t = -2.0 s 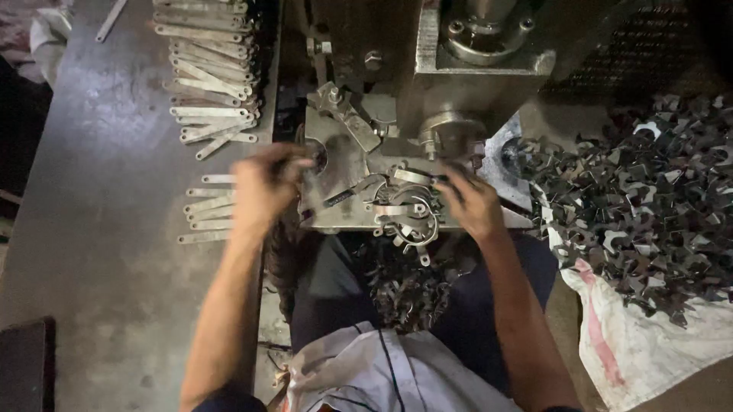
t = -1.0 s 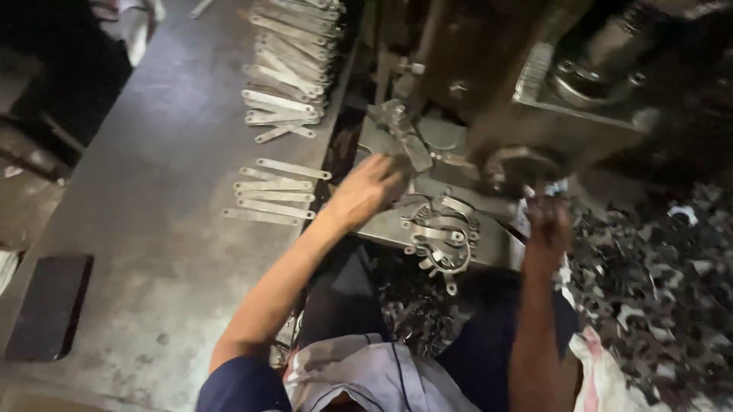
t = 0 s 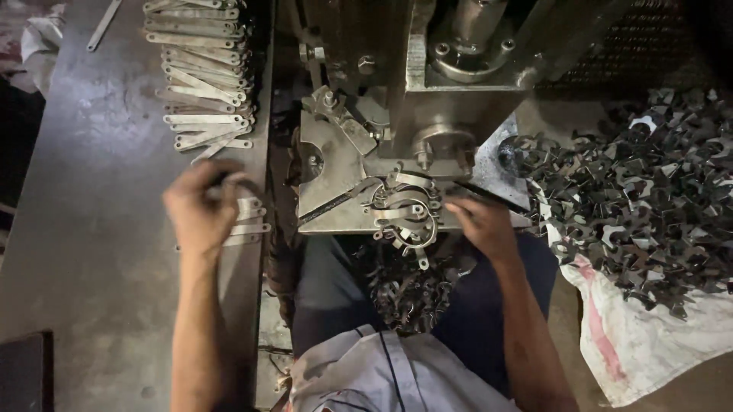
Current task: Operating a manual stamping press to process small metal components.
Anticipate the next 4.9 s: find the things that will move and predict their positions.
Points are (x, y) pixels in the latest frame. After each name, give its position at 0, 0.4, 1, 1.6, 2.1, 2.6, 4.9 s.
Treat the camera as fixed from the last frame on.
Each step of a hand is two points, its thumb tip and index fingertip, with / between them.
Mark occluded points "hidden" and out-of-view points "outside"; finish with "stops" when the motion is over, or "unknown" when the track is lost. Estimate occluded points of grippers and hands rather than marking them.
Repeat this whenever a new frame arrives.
flat metal strip: (243, 185) (396, 172) (410, 151) hidden hidden hidden hidden
flat metal strip: (246, 208) (246, 208) (246, 208) (218, 224) (220, 210) (391, 184) hidden
left hand: (236, 176)/(241, 166) (368, 152)/(369, 146) (377, 162)/(381, 148) (187, 237)/(183, 216) (190, 211)/(196, 197) (377, 153)/(376, 148) unknown
right hand: (454, 204)/(453, 193) (438, 187)/(423, 186) (474, 158)/(485, 148) (488, 209)/(490, 201) (466, 210)/(470, 203) (445, 186)/(432, 178) (448, 228)/(448, 220)

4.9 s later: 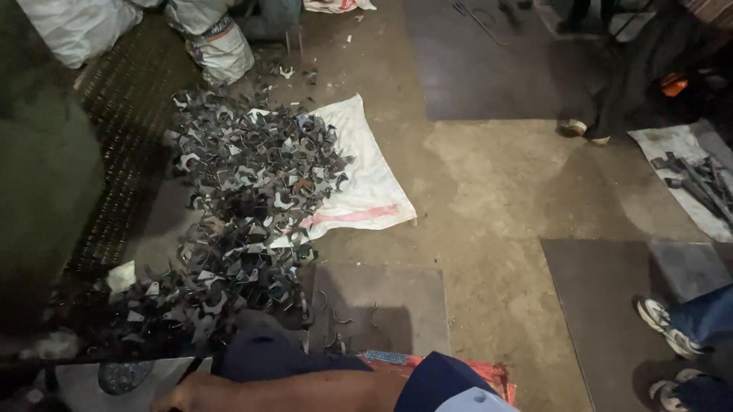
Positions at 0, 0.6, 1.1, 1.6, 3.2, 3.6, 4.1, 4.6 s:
right hand: outside outside (151, 402)/(138, 404) outside unknown

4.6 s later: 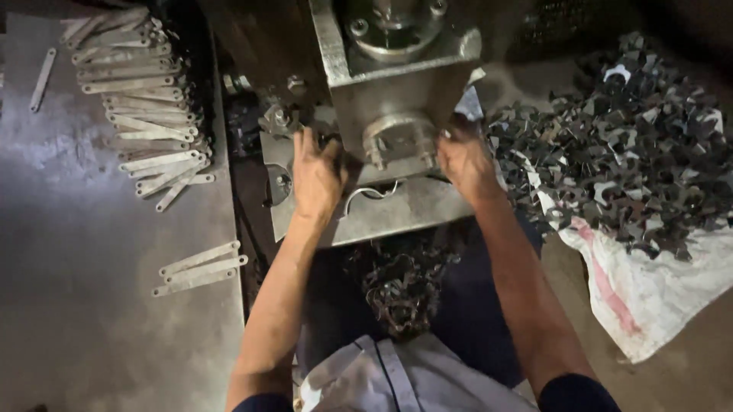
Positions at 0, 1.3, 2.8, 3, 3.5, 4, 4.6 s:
flat metal strip: (199, 259) (199, 259) (313, 252) (352, 186) (379, 166) hidden hidden
flat metal strip: (195, 283) (195, 283) (195, 283) (195, 283) (195, 283) (205, 258) (208, 247)
left hand: (338, 160)/(337, 145) (362, 166)/(365, 142) (288, 215)/(289, 206) (324, 174)/(322, 168) (350, 177)/(345, 168) (190, 266)/(183, 251) (195, 243)/(195, 224)
right hand: (473, 137)/(448, 130) (459, 146)/(471, 129) (380, 190)/(388, 165) (385, 184)/(385, 170) (460, 147)/(458, 138) (485, 208)/(485, 203) (417, 193)/(422, 176)

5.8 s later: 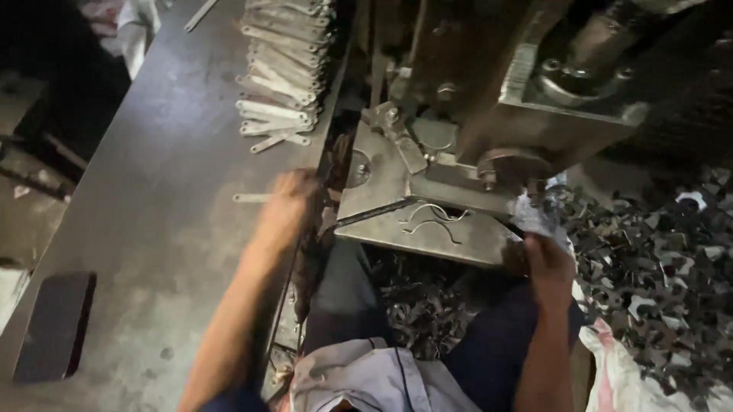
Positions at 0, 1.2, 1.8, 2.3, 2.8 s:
flat metal strip: (261, 198) (455, 201) (459, 179) hidden hidden
left hand: (311, 197)/(321, 180) (411, 172)/(411, 166) (427, 176)/(425, 164) (291, 181)/(288, 151) (280, 113)/(264, 69)
right hand: (534, 235)/(534, 230) (483, 220)/(465, 203) (512, 184)/(512, 177) (527, 244)/(523, 240) (511, 230)/(513, 229)

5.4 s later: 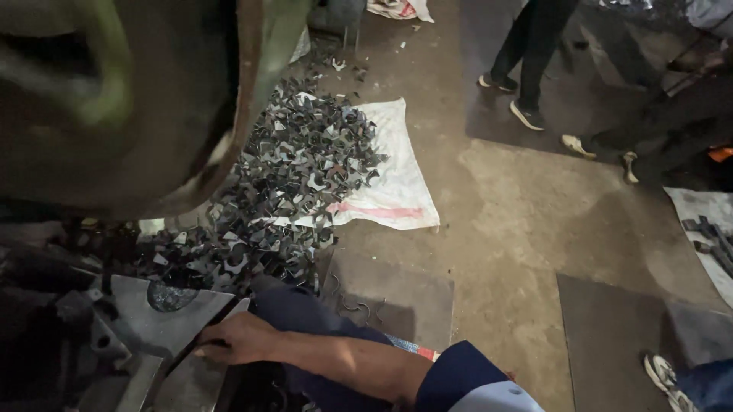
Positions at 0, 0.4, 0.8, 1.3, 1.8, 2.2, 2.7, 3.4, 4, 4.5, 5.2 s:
right hand: (199, 356)/(203, 348) (225, 326)/(216, 329) (199, 337)/(205, 329) (208, 330)/(215, 319) (205, 327)/(208, 318) (207, 327)/(211, 318) (205, 326)/(210, 314) (207, 325)/(212, 313) (200, 333)/(204, 324) (202, 327)/(206, 318) (197, 325)/(200, 318)

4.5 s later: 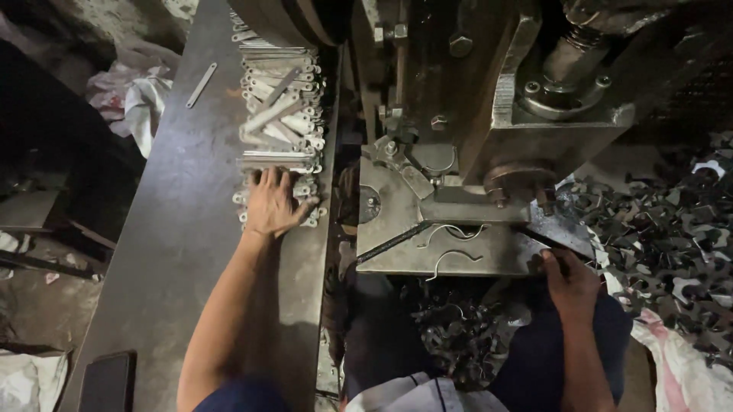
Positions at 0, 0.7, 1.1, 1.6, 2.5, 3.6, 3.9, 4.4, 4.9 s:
bunch of flat metal strips: (278, 192) (278, 200) (278, 182) (279, 187) (280, 209) (278, 251) (276, 258) (281, 252) (281, 252)
left hand: (316, 197)/(288, 166) (317, 197)/(292, 155) (295, 156)/(267, 118) (298, 165)/(283, 127) (308, 197)/(281, 162) (306, 281)/(290, 233) (308, 296)/(291, 249) (282, 272)/(271, 237) (258, 262)/(260, 251)
right hand: (547, 252)/(552, 251) (546, 247)/(550, 246) (542, 245)/(549, 247) (539, 246)/(547, 243) (542, 247)/(547, 246) (538, 250)/(542, 251) (532, 250)/(538, 247) (529, 242)/(538, 243) (534, 258)/(537, 257)

